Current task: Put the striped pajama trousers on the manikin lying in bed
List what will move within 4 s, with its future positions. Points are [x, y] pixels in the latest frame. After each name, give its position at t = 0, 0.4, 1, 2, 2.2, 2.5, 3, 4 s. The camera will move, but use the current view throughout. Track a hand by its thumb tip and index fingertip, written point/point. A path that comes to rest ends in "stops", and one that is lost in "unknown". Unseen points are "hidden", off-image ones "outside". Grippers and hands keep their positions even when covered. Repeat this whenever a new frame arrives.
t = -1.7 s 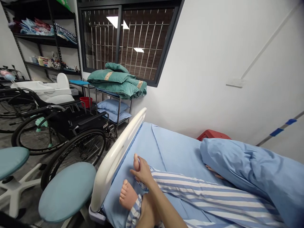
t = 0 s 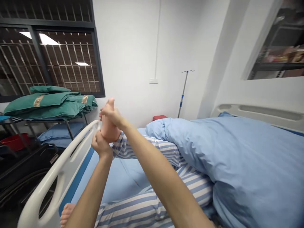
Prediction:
manikin's right leg: [111, 127] [159, 87] [171, 80] [97, 177] [86, 193] [90, 192] [89, 190] [88, 162]
blue and white striped pajama trousers: [159, 177] [174, 168] [173, 171] [156, 179] [153, 180] [153, 181] [153, 181] [156, 178]
left hand: [99, 132]/[102, 131] [146, 89]/[147, 85] [170, 85]/[163, 77] unknown
right hand: [99, 111]/[100, 113] [187, 66]/[157, 70] [186, 43]/[172, 63] unknown

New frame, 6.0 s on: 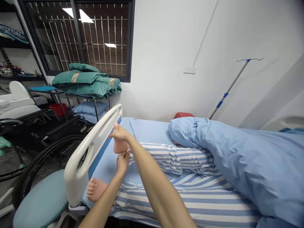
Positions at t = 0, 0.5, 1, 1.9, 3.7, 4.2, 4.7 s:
manikin's right leg: [121, 143] [109, 151] [108, 155] [108, 155] [111, 157] [110, 158] [111, 160]
blue and white striped pajama trousers: [178, 181] [171, 180] [176, 182] [170, 179] [174, 182] stops
left hand: [130, 151]/[131, 156] [113, 160]/[116, 159] [122, 172]/[123, 173] [113, 169]/[114, 170] [114, 181]/[114, 175] unknown

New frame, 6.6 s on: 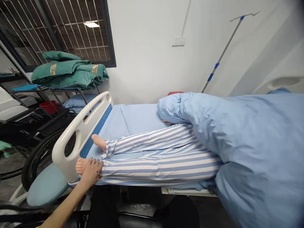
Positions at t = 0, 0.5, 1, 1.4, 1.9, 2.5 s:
manikin's left leg: [85, 167] [85, 167] [85, 167] [89, 167] [84, 165] [112, 32]
blue and white striped pajama trousers: [161, 154] [161, 154] [161, 156] [165, 155] [165, 152] [164, 129]

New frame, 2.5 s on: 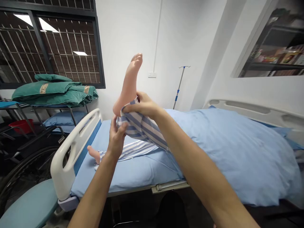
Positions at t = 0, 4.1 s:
manikin's left leg: [128, 89] [122, 87]
blue and white striped pajama trousers: [148, 134] [142, 137]
left hand: [123, 121]/[120, 111] [130, 99]/[119, 92]
right hand: [124, 108]/[123, 99] [126, 106]/[122, 105]

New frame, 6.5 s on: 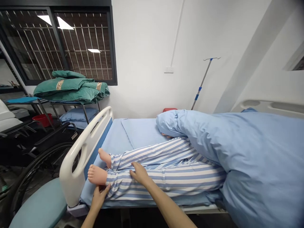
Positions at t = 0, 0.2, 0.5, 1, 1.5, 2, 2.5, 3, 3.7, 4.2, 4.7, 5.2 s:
manikin's right leg: [106, 158] [106, 158] [106, 158] [106, 158] [108, 155] [106, 143] [107, 131] [133, 148] [130, 150] [110, 149] [107, 150] [120, 147]
blue and white striped pajama trousers: [164, 170] [166, 170] [164, 172] [165, 171] [166, 168] [167, 167] [169, 163] [180, 157] [179, 157] [174, 160] [170, 162] [172, 157]
left hand: [109, 184]/[106, 182] [105, 187]/[103, 191] unknown
right hand: [131, 171]/[131, 166] [143, 171]/[143, 170] [147, 167]/[147, 168] [150, 165]/[150, 167] [154, 166]/[153, 164] [153, 165]/[150, 160] [153, 150]/[152, 149] [167, 141]/[167, 132] [157, 147]/[157, 140] [156, 149]/[155, 146] [154, 155]/[156, 155] [159, 143]/[158, 138]

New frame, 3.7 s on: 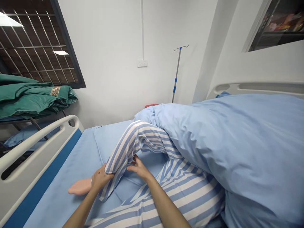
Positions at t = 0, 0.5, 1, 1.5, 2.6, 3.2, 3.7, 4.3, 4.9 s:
manikin's right leg: [83, 187] [45, 196] [40, 198] [60, 190] [70, 188] [42, 195] [42, 194] [92, 172] [59, 166]
blue and white striped pajama trousers: [161, 172] [156, 178] [151, 181] [152, 175] [158, 174] [154, 182] [154, 181] [160, 172] [157, 171]
left hand: [112, 174]/[109, 167] [82, 191]/[85, 179] [77, 197]/[81, 182] [93, 182]/[93, 173] [102, 176]/[101, 171] [79, 193]/[82, 180] [82, 191]/[83, 177] [116, 161]/[113, 158] [92, 164]/[93, 158]
right hand: [127, 168]/[130, 153] [128, 169]/[129, 162] [128, 178]/[131, 176] [128, 162]/[129, 151] [134, 157]/[136, 146] [138, 167]/[139, 164] unknown

